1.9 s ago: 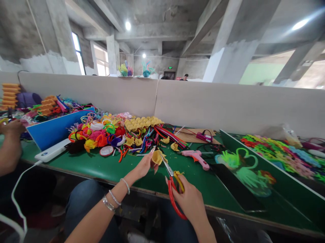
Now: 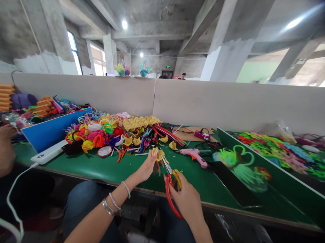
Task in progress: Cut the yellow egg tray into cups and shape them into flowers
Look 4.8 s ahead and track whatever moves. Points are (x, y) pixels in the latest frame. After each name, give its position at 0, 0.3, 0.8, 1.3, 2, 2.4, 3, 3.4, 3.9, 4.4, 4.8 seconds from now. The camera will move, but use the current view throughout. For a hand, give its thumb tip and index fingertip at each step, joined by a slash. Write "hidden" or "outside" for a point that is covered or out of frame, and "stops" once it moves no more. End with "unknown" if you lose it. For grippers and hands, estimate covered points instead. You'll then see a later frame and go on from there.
scissors with red and yellow handles: (171, 176) (170, 176) (170, 176) (171, 176) (177, 174) (171, 176) (169, 176) (169, 176) (169, 177) (169, 176) (179, 174)
left hand: (156, 153)/(160, 156) (154, 152)/(160, 158) (154, 151)/(158, 158) (155, 151)/(160, 158) (153, 148)/(160, 151) (153, 146)/(158, 159) (154, 147)/(160, 160) (154, 147)/(159, 160) (154, 148)/(159, 160) (154, 148)/(159, 161) (150, 145)/(154, 154)
right hand: (170, 180)/(173, 174) (168, 181)/(172, 177) (169, 182)/(171, 177) (169, 181)/(172, 179) (171, 178)/(180, 170) (167, 182)/(173, 172) (166, 182)/(171, 174) (166, 182)/(171, 175) (166, 182)/(170, 176) (167, 182)/(171, 180) (174, 178)/(182, 170)

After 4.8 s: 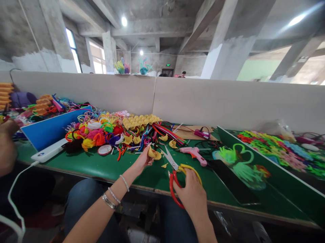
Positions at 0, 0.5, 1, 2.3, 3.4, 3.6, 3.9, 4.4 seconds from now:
scissors with red and yellow handles: (178, 171) (205, 177) (205, 177) (199, 175) stops
yellow egg tray cup: (156, 156) (156, 156) (156, 156) (168, 168) (182, 169) stops
yellow egg tray cup: (151, 153) (145, 147) hidden (158, 155) (149, 148) (148, 146) (149, 147) (150, 148)
left hand: (150, 143)/(154, 152) (145, 139)/(149, 147) unknown
right hand: (173, 176)/(182, 168) (208, 180)/(212, 173) (205, 182)/(209, 176) (172, 172)/(169, 171) (158, 168)/(160, 158) (157, 170)/(158, 161) (157, 173)/(155, 163) (159, 175)/(157, 165)

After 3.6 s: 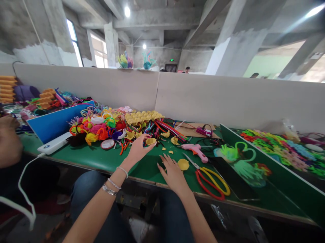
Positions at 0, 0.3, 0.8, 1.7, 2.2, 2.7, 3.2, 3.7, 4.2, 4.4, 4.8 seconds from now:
yellow egg tray cup: (151, 142) (152, 142) (152, 144) (153, 144) (151, 143) (150, 141) (148, 139) (143, 136) (143, 135) (143, 136) (145, 137)
left hand: (155, 144)/(151, 137) (156, 146)/(152, 138) (156, 148)/(153, 139) (157, 148)/(153, 140) (155, 147)/(152, 139) (154, 144)/(150, 136) (151, 142)/(148, 134) (146, 138)/(143, 131) (146, 138)/(143, 131) (147, 139)/(143, 131) (149, 138)/(145, 132)
right hand: (159, 165)/(160, 157) (159, 168)/(157, 159) (161, 170)/(159, 160) (146, 186)/(141, 173) (142, 191)/(136, 175) (148, 172)/(154, 158) (126, 199)/(123, 196) (140, 168)/(148, 155) (118, 199)/(112, 188) (128, 189)/(127, 193) (173, 156)/(152, 148)

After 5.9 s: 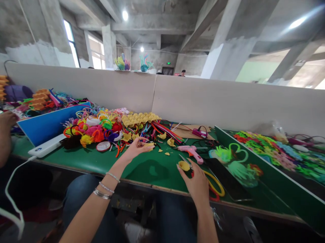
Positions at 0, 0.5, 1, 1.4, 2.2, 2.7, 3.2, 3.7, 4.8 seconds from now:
yellow egg tray cup: (184, 166) (188, 163) (173, 162) (171, 164) (174, 162) (164, 154) (164, 154) (163, 156) (162, 157)
yellow egg tray cup: (149, 144) (154, 158) (158, 159) (158, 160) (161, 161) (157, 154) (158, 153) (158, 155) (157, 156)
left hand: (151, 148)/(147, 141) (158, 165)/(155, 149) (160, 168)/(158, 151) (159, 166)/(160, 156) (162, 165)/(164, 158) (157, 150)/(160, 151) (157, 151)/(161, 146) (158, 152)/(161, 152) (158, 152)/(160, 153)
right hand: (180, 167)/(187, 159) (183, 165)/(192, 158) (171, 166)/(177, 157) (169, 169)/(172, 157) (176, 165)/(174, 156) (167, 153)/(164, 154) (164, 156)/(165, 149) (164, 156)/(165, 152) (162, 156)/(164, 152)

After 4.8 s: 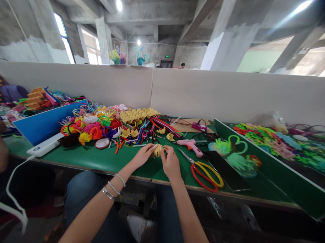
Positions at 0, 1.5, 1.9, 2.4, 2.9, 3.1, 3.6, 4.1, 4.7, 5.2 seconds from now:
left hand: (156, 147)/(159, 148) (155, 144)/(154, 151) (155, 144)/(155, 151) (154, 144)/(154, 151) (155, 144)/(154, 151) (154, 144)/(154, 151) (155, 145)/(154, 152) (153, 144)/(154, 152) (153, 148)/(155, 155) (155, 145)/(159, 146)
right hand: (161, 150)/(163, 146) (161, 150)/(160, 148) (161, 150)/(160, 148) (161, 151)/(161, 148) (161, 150)/(160, 148) (161, 150)/(160, 147) (160, 151)/(160, 149) (161, 151)/(157, 148) (150, 159)/(156, 146) (153, 156)/(159, 149)

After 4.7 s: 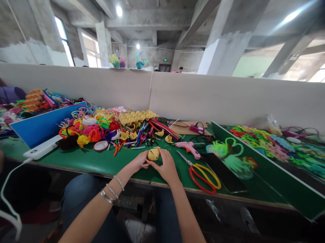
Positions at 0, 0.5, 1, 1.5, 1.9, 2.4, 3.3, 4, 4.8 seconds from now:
yellow egg tray cup: (151, 156) (152, 155) (154, 154) (154, 151) (154, 151) (155, 149) (154, 153) (152, 148) (152, 148)
left hand: (151, 151)/(153, 157) (153, 147)/(157, 149) (159, 159)/(161, 150) (158, 155)/(160, 145) (158, 153)/(160, 146) (153, 146)/(160, 147) (154, 148)/(158, 147) (151, 145)/(157, 147) (152, 147)/(155, 143)
right hand: (149, 161)/(154, 149) (151, 159)/(158, 151) (155, 157)/(158, 151) (153, 156)/(159, 145) (153, 157)/(159, 145) (154, 157)/(161, 143) (153, 158)/(159, 148) (151, 160)/(158, 143) (167, 154)/(166, 143)

